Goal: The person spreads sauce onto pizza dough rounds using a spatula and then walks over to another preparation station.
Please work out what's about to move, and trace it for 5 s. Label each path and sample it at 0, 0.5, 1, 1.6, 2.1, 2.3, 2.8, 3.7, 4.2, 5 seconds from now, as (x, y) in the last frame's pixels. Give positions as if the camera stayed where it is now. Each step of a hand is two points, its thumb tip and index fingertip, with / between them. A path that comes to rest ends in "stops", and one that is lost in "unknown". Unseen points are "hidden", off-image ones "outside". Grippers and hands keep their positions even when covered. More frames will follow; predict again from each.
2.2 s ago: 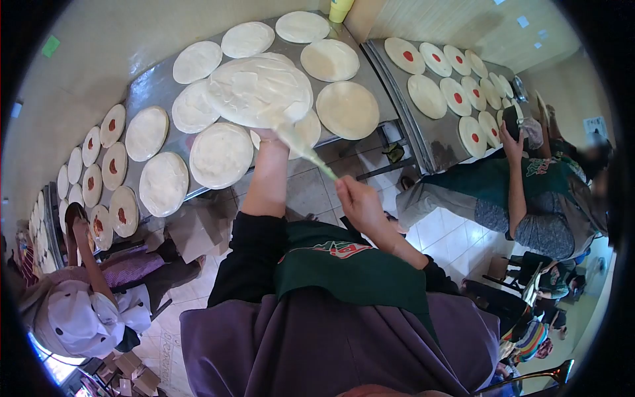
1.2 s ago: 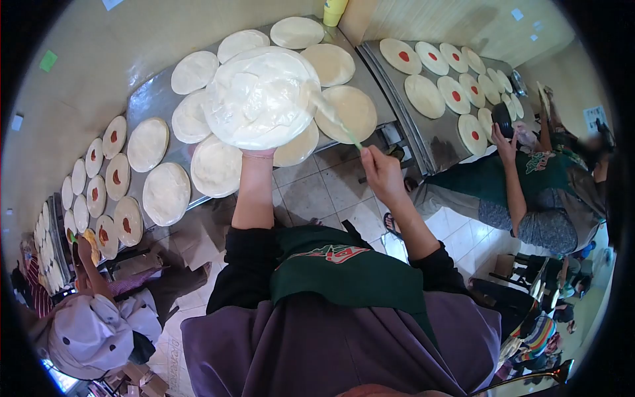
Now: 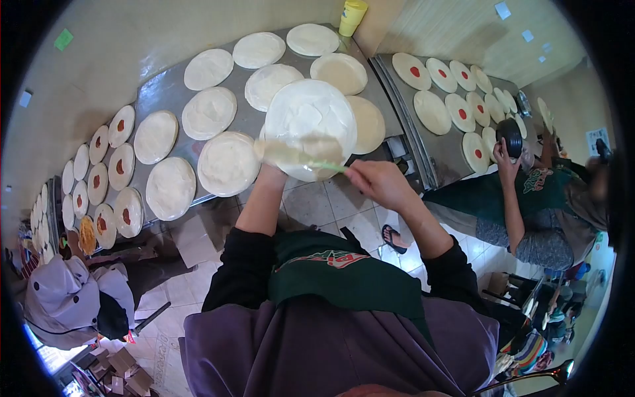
pizza dough round with white sauce: (310, 129) (310, 121) (316, 115) (314, 114) (318, 119) (310, 122) (295, 112) (270, 103) (263, 102) (269, 102)
light green spatula: (303, 159) (311, 156) (322, 140) (325, 143) (313, 149) (312, 172) (314, 177) (308, 154) (313, 162) (319, 164)
left hand: (279, 117)/(298, 106) (281, 110)/(301, 101) (285, 108)/(307, 96) (283, 103)/(307, 91) (284, 108)/(312, 95) (279, 108)/(307, 96) (262, 104)/(287, 85) (244, 107)/(267, 84) (235, 115)/(256, 88) (242, 113)/(268, 88)
right hand: (350, 174)/(358, 175) (354, 175)/(359, 176) (351, 167)/(356, 173) (355, 175)/(359, 181) (348, 176)/(355, 178) (351, 190)/(360, 191) (359, 195)/(366, 193) (348, 185)/(356, 188) (345, 190)/(351, 195) (350, 198)/(351, 203)

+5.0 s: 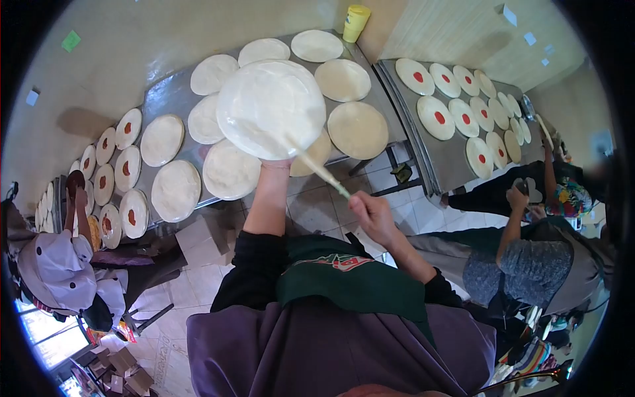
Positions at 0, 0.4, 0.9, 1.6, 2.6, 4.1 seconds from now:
pizza dough round with white sauce: (271, 109) (301, 125) (316, 143) hidden hidden (166, 90)
light green spatula: (319, 170) (351, 110) (295, 156) (348, 155) (258, 137) hidden
left hand: (245, 120)/(270, 95) (274, 128)/(292, 111) (288, 145)/(311, 136) unknown
right hand: (349, 204)/(351, 209) (377, 150)/(374, 160) (345, 178)/(351, 180) (366, 177)/(369, 182) (295, 151)/(306, 161) unknown

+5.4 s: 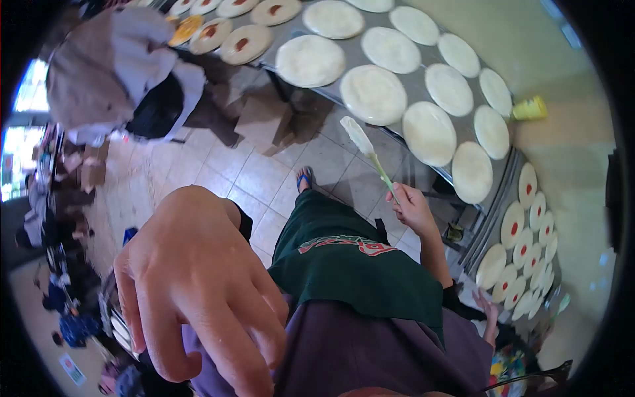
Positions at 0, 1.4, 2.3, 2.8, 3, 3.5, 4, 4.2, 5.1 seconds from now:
light green spatula: (370, 154) (112, 244) (73, 191) (73, 122) (89, 87) (115, 82) (117, 85) (115, 85) (114, 91)
left hand: (171, 362)/(190, 352) (66, 336)/(70, 336) (126, 247)/(129, 247) (79, 180)/(81, 181) (82, 159)/(85, 159) (90, 152)/(92, 152) (91, 143)/(93, 143) (90, 149)/(92, 149) (92, 140)/(92, 141)
right hand: (395, 184)/(390, 202) (109, 240)/(117, 243) (72, 190)/(78, 192) (70, 128)/(73, 127) (87, 97)/(90, 94) (110, 88)/(118, 78) (112, 91)/(119, 81) (108, 92)/(117, 84) (97, 118)/(98, 119)

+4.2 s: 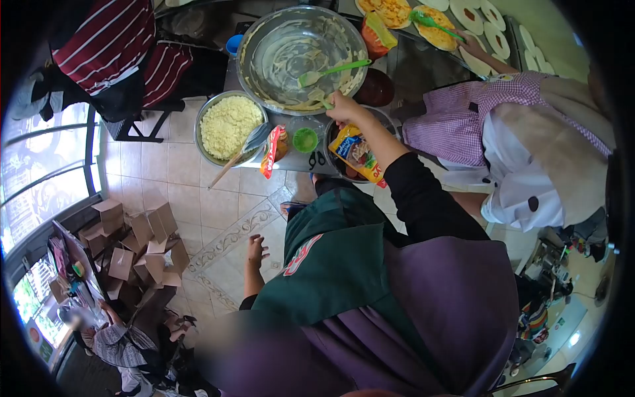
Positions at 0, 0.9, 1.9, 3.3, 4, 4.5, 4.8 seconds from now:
left hand: (262, 238)/(260, 235) (251, 222)/(249, 223) (294, 209)/(284, 208) (312, 195)/(313, 197) (319, 192)/(315, 192) (316, 195)/(313, 195) (311, 214)/(306, 215)
right hand: (331, 113)/(337, 96) (385, 175)/(387, 174) (391, 245)/(396, 244) (418, 223)/(420, 221) (417, 223)/(419, 223) (416, 220)/(418, 219) (410, 230)/(412, 229)

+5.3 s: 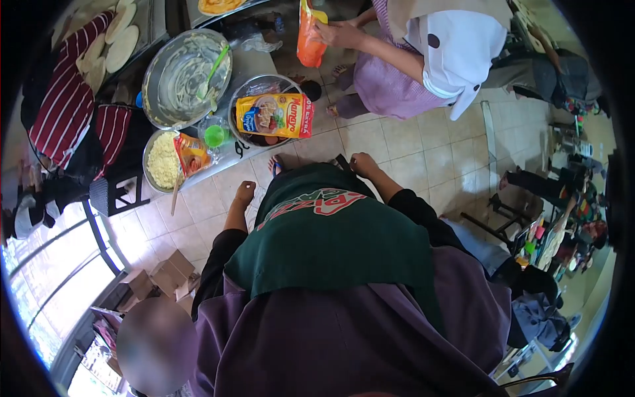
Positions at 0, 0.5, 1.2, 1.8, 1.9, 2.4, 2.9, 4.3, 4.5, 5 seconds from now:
left hand: (255, 182)/(253, 184) (276, 173)/(274, 174) (268, 177)/(267, 179) (255, 183)/(254, 184) (255, 183)/(254, 185) (254, 182)/(253, 182) (254, 180)/(251, 182) (475, 180)/(471, 178) (476, 159)/(471, 159) (492, 132)/(486, 128)
right hand: (349, 162)/(352, 162) (365, 169)/(368, 168) (367, 165)/(369, 165) (351, 161)/(354, 160) (351, 161)/(354, 159) (347, 162)/(350, 161) (339, 162)/(342, 161) (487, 187)/(485, 187) (486, 206)/(485, 207) (492, 206)/(490, 208)

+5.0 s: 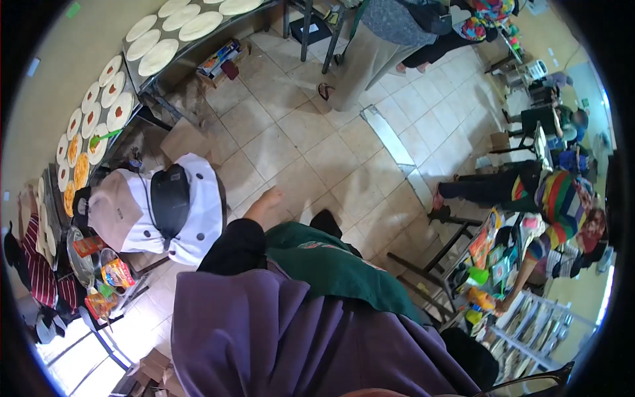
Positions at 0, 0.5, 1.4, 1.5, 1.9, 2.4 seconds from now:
small dark and yellow-green cloth: hidden hidden (327, 10) (324, 12) (297, 37) (253, 88)
left hand: (285, 195)/(281, 191) (264, 166)/(257, 167) (259, 124)/(255, 129) (263, 124)/(260, 129) (267, 117)/(266, 125) (241, 136)/(235, 140)
right hand: (368, 267)/(370, 267) (385, 151)/(389, 152) (321, 18)/(321, 14) (317, 1)/outside outside (259, 88)/(256, 88)

